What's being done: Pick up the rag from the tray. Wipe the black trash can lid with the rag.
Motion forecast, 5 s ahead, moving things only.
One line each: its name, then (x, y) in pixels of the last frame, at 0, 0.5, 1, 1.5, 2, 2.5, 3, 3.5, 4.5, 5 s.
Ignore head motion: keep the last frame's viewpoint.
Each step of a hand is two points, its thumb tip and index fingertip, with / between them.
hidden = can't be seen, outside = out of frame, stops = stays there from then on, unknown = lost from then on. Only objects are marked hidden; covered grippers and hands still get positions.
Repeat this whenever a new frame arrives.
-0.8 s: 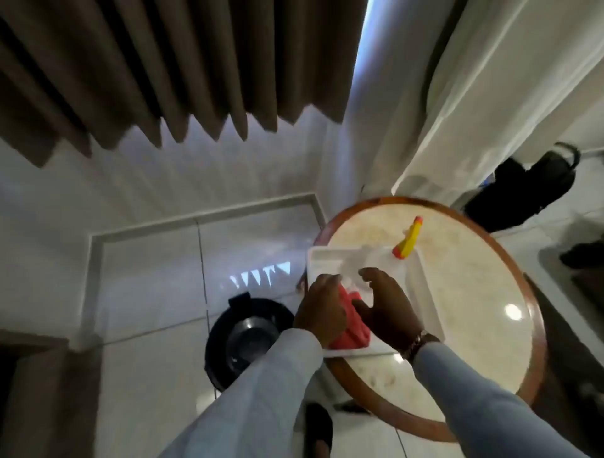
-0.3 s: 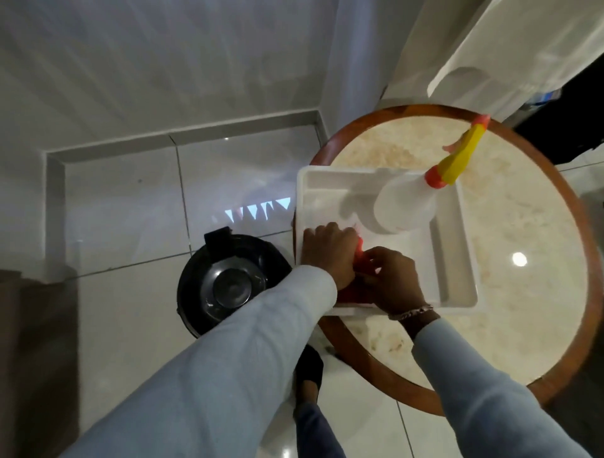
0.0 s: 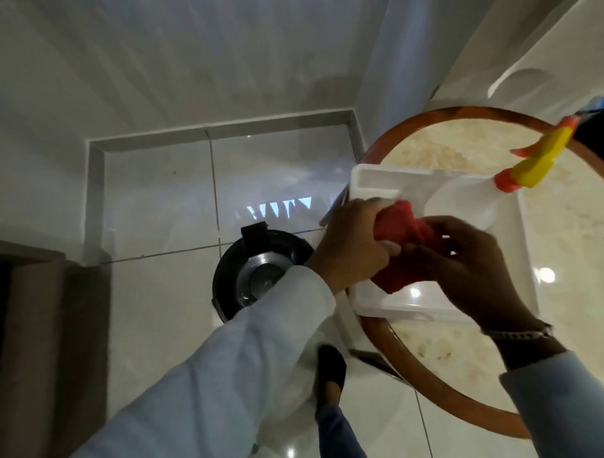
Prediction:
red cloth rag: (404, 246) (270, 279) (270, 269) (278, 267) (256, 262) (248, 275) (255, 286) (244, 300) (271, 313) (259, 309)
left hand: (402, 243)/(392, 198) (264, 274)/(258, 245) (236, 271)/(236, 252) (235, 271)/(237, 252) (237, 271)/(237, 251) (238, 271)/(236, 252) (280, 311)/(274, 282) (269, 303)/(248, 290) (258, 270)/(269, 249) (256, 269)/(267, 249)
right hand: (406, 246)/(409, 226) (277, 279)/(284, 260) (259, 286)/(263, 264) (264, 274)/(274, 256) (241, 271)/(246, 252) (236, 289)/(238, 265) (282, 264)/(284, 247) (286, 264)/(283, 248) (270, 333)/(260, 310) unknown

